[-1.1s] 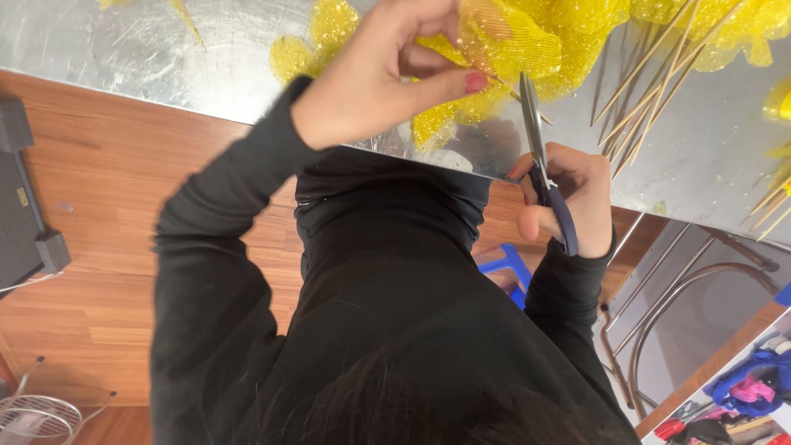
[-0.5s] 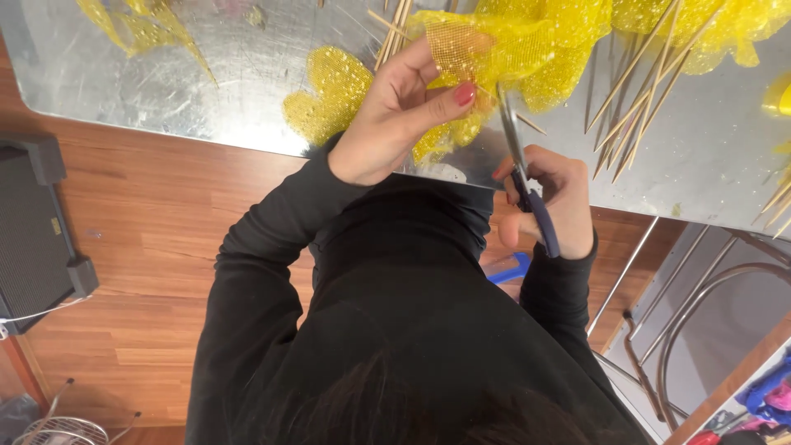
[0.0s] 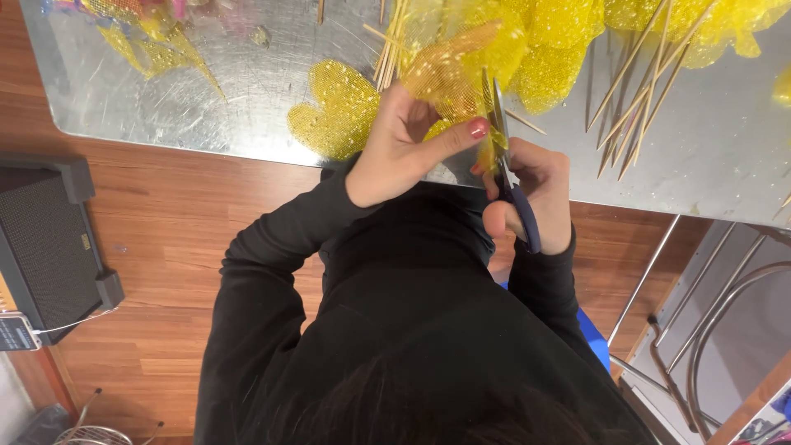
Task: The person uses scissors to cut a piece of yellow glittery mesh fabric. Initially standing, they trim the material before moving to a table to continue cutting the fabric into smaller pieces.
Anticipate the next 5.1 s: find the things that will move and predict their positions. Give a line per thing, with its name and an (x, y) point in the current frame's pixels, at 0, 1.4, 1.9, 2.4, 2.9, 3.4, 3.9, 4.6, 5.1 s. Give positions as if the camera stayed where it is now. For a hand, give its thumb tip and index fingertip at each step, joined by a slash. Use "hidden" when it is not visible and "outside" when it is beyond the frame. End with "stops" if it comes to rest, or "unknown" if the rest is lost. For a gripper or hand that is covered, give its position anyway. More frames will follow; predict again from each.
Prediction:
piece of yellow glittery mesh: (460, 62) (432, 87) (433, 86) (432, 76) (435, 61) (438, 51) (445, 53) (468, 59) (473, 66)
left hand: (486, 124)/(487, 50) (479, 105)/(465, 91) (482, 107)/(465, 111) (475, 110)/(467, 84) (466, 91)/(473, 70) (463, 83)/(420, 104) (464, 107)/(457, 76) (463, 117)/(415, 89) (457, 121)/(451, 76)
right hand: (502, 222)/(488, 182) (498, 214)/(474, 175) (493, 207)/(478, 180) (491, 207)/(482, 184) (494, 210)/(487, 184) (489, 213)/(488, 188) (481, 208)/(488, 190) (491, 229)/(492, 189) (495, 217)/(505, 194)

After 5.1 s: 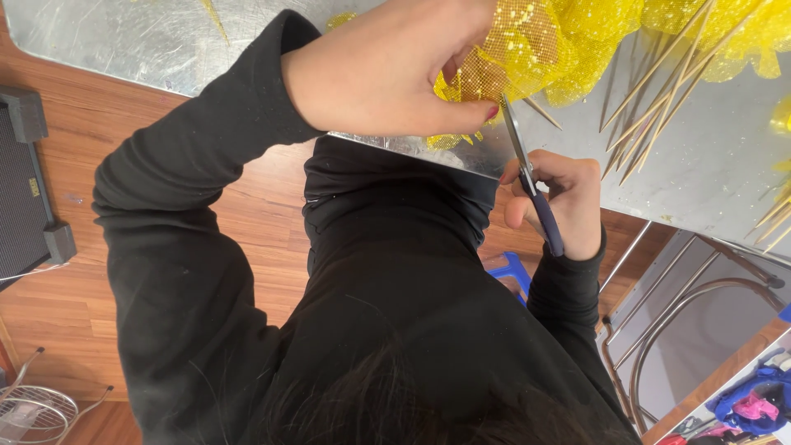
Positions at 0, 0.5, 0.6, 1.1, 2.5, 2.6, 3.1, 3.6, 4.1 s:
scissors with navy blue handles: (528, 178) (525, 182) (526, 184) (527, 180) (527, 175) (527, 173) (516, 170) (508, 160) (512, 161)
piece of yellow glittery mesh: (513, 52) (511, 58) (510, 59) (508, 67) (507, 56) (504, 60) (483, 31) (475, 43) (466, 71)
left hand: (485, 109)/(487, 59) (474, 116)/(481, 82) (473, 119)/(473, 86) (474, 130)/(466, 88) (504, 69)/(433, 80) (496, 61)/(435, 91) (478, 85)/(488, 15) (506, 92)/(498, 70) (500, 122)/(497, 81)
right hand: (504, 213)/(511, 191) (499, 222)/(512, 197) (509, 234)/(508, 193) (495, 215)/(510, 195) (506, 229)/(511, 189) (513, 230)/(508, 189) (514, 235)/(490, 175) (498, 220)/(478, 164) (487, 222)/(478, 160)

